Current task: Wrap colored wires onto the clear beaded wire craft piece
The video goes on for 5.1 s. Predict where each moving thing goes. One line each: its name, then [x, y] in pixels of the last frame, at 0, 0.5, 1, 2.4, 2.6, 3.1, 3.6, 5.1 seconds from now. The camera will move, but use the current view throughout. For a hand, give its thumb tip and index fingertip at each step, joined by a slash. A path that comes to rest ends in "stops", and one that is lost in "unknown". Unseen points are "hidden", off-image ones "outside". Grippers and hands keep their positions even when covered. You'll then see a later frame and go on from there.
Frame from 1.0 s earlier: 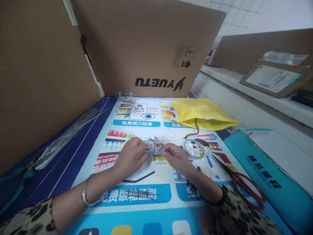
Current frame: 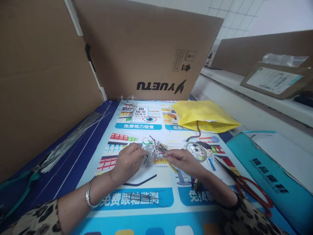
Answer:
clear beaded wire craft piece with colored wires: [155, 151] [153, 150] [154, 151] [155, 151] [154, 151] [150, 155] [156, 152] [141, 145]
left hand: [143, 152]/[148, 154] [145, 153]/[148, 156] [146, 155]/[150, 154] [142, 153]/[147, 155] [144, 155]/[150, 155] [147, 145]/[147, 146] [153, 159]/[155, 149] [130, 136]/[131, 138]
right hand: [168, 157]/[164, 159] [155, 159]/[154, 153] [160, 154]/[159, 154] [160, 159]/[157, 160] [161, 158]/[160, 159] [160, 158]/[159, 158] [161, 153]/[162, 154] [152, 158]/[154, 142]

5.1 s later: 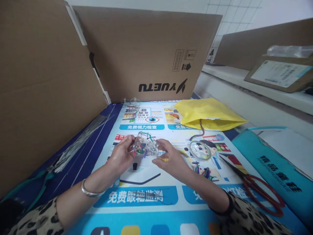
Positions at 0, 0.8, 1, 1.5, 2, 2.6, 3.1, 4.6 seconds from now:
clear beaded wire craft piece with colored wires: [144, 145] [145, 146] [145, 145] [149, 150] [149, 149] [151, 153] [150, 156] [154, 153]
left hand: [134, 137]/[134, 139] [134, 137]/[133, 139] [136, 139]/[136, 135] [138, 150]/[140, 142] [140, 149]/[139, 141] [145, 157]/[147, 146] [144, 147]/[144, 157] [151, 160]/[159, 156]
right hand: [155, 158]/[157, 142] [162, 144]/[164, 146] [164, 143]/[166, 144] [164, 144]/[166, 144] [166, 145]/[163, 141] [161, 154]/[162, 143] [158, 160]/[156, 149] [161, 154]/[163, 151]

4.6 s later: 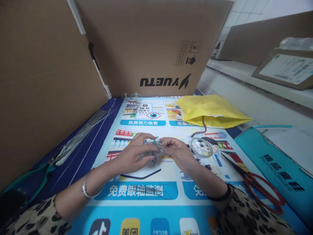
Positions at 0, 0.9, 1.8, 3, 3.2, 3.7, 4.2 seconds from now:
left hand: [152, 156]/[161, 152] [144, 152]/[144, 146] [145, 150]/[143, 147] [149, 149]/[151, 150] [140, 141]/[139, 147] [141, 143]/[144, 144] [146, 150]/[146, 153]
right hand: [162, 150]/[164, 146] [164, 150]/[165, 146] [164, 150]/[166, 146] [163, 154]/[161, 153] [164, 154]/[162, 152] [165, 152]/[166, 147] [167, 150]/[169, 144]

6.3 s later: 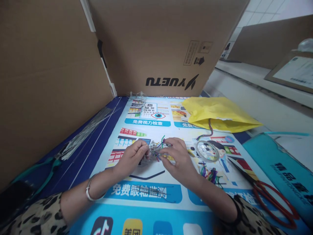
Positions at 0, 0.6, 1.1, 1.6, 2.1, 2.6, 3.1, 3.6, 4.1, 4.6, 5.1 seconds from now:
left hand: [148, 145]/[147, 154] [147, 144]/[146, 151] [148, 146]/[147, 151] [147, 148]/[148, 151] [148, 147]/[148, 151] [148, 147]/[148, 151] [148, 147]/[147, 151] [148, 148]/[148, 151] [148, 148]/[147, 151] [148, 148]/[148, 153] [149, 154]/[149, 155]
right hand: [164, 155]/[160, 154] [166, 153]/[163, 156] [169, 152]/[162, 153] [170, 153]/[160, 153] stops

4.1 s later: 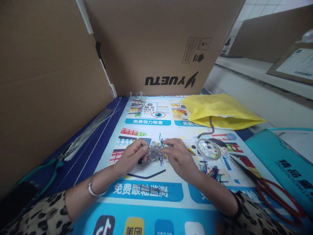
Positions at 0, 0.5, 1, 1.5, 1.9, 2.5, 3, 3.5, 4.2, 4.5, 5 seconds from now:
left hand: [148, 147]/[147, 150] [148, 147]/[148, 152] [149, 153]/[149, 154] [148, 154]/[149, 150] [146, 152]/[147, 146] [149, 147]/[145, 143] [147, 148]/[145, 144] [146, 146]/[144, 144] [147, 148]/[144, 144] [146, 149]/[144, 146] [146, 153]/[142, 149]
right hand: [170, 151]/[160, 152] [170, 151]/[160, 151] [171, 152]/[160, 154] [171, 152]/[160, 157] [169, 155]/[161, 159] [165, 163]/[161, 164] [164, 163]/[160, 164] [165, 162]/[159, 164] [163, 166]/[159, 166] [162, 168]/[159, 168] [160, 168]/[158, 169]

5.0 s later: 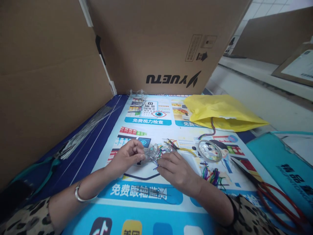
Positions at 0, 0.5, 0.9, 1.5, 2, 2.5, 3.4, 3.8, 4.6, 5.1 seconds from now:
clear beaded wire craft piece with colored wires: [156, 153] [155, 153] [155, 154] [154, 154] [154, 155] [153, 156] [154, 154] [159, 152] [164, 148] [164, 141]
left hand: [145, 154]/[142, 150] [145, 156]/[143, 144] [144, 156]/[145, 145] [143, 155]/[143, 148] [142, 156]/[143, 150] [143, 159]/[143, 152] [142, 151]/[141, 149] [145, 152]/[150, 147] [163, 159]/[165, 140] [152, 153]/[146, 146]
right hand: [160, 170]/[158, 171] [160, 170]/[158, 172] [160, 170]/[159, 172] [161, 171]/[159, 173] [160, 172]/[161, 174] [161, 171]/[161, 175] [169, 158]/[163, 146] [173, 149]/[172, 146] [169, 141]/[169, 139] [177, 136]/[177, 134]

